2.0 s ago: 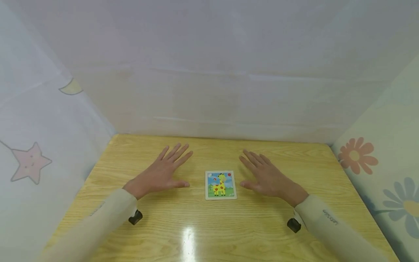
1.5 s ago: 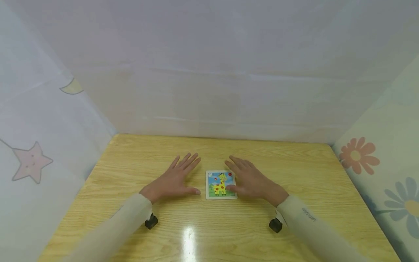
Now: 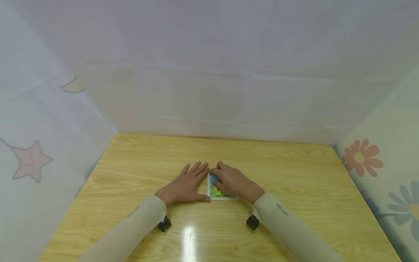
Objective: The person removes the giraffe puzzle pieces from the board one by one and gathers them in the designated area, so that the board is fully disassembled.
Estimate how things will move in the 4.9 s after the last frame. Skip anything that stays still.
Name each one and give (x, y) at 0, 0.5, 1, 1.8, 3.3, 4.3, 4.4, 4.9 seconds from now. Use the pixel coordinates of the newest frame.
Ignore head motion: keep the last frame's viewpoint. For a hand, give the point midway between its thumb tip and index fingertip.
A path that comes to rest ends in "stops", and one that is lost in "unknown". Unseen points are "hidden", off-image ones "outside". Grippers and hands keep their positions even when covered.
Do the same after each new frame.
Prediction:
right hand: (206, 179) (205, 178) (206, 176) (217, 171) (230, 173) (214, 179) (213, 179) (214, 176)

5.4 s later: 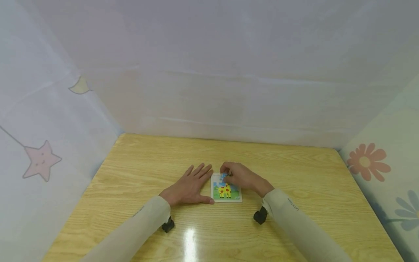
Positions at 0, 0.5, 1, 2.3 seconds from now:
puzzle piece with giraffe head: (225, 177) (227, 175) (243, 172) (263, 176)
right hand: (216, 177) (220, 174) (235, 171) (255, 172)

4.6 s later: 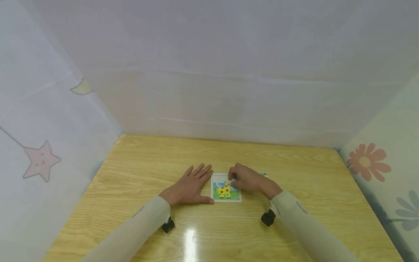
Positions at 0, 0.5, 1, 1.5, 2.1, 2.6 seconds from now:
blue puzzle corner piece with red dot: (233, 179) (234, 179) (235, 178) (252, 175) (275, 178) (276, 179)
right hand: (225, 183) (225, 182) (228, 178) (244, 172) (266, 173) (265, 170)

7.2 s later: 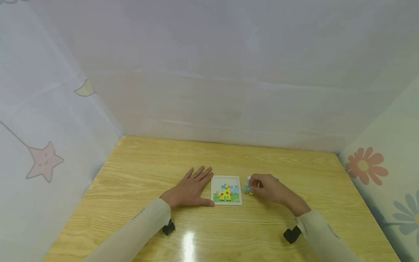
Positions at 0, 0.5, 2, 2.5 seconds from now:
right hand: (245, 190) (249, 190) (227, 187) (219, 189)

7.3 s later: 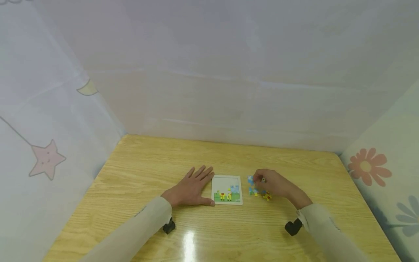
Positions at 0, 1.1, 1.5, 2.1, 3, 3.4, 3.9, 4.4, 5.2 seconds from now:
puzzle edge piece with blue sky and grass: (235, 189) (235, 189) (234, 189) (238, 186) (267, 188) (278, 189) (279, 194) stops
right hand: (249, 183) (231, 188) (231, 185) (236, 183) (264, 184) (275, 186) (276, 187) (261, 184) (219, 190)

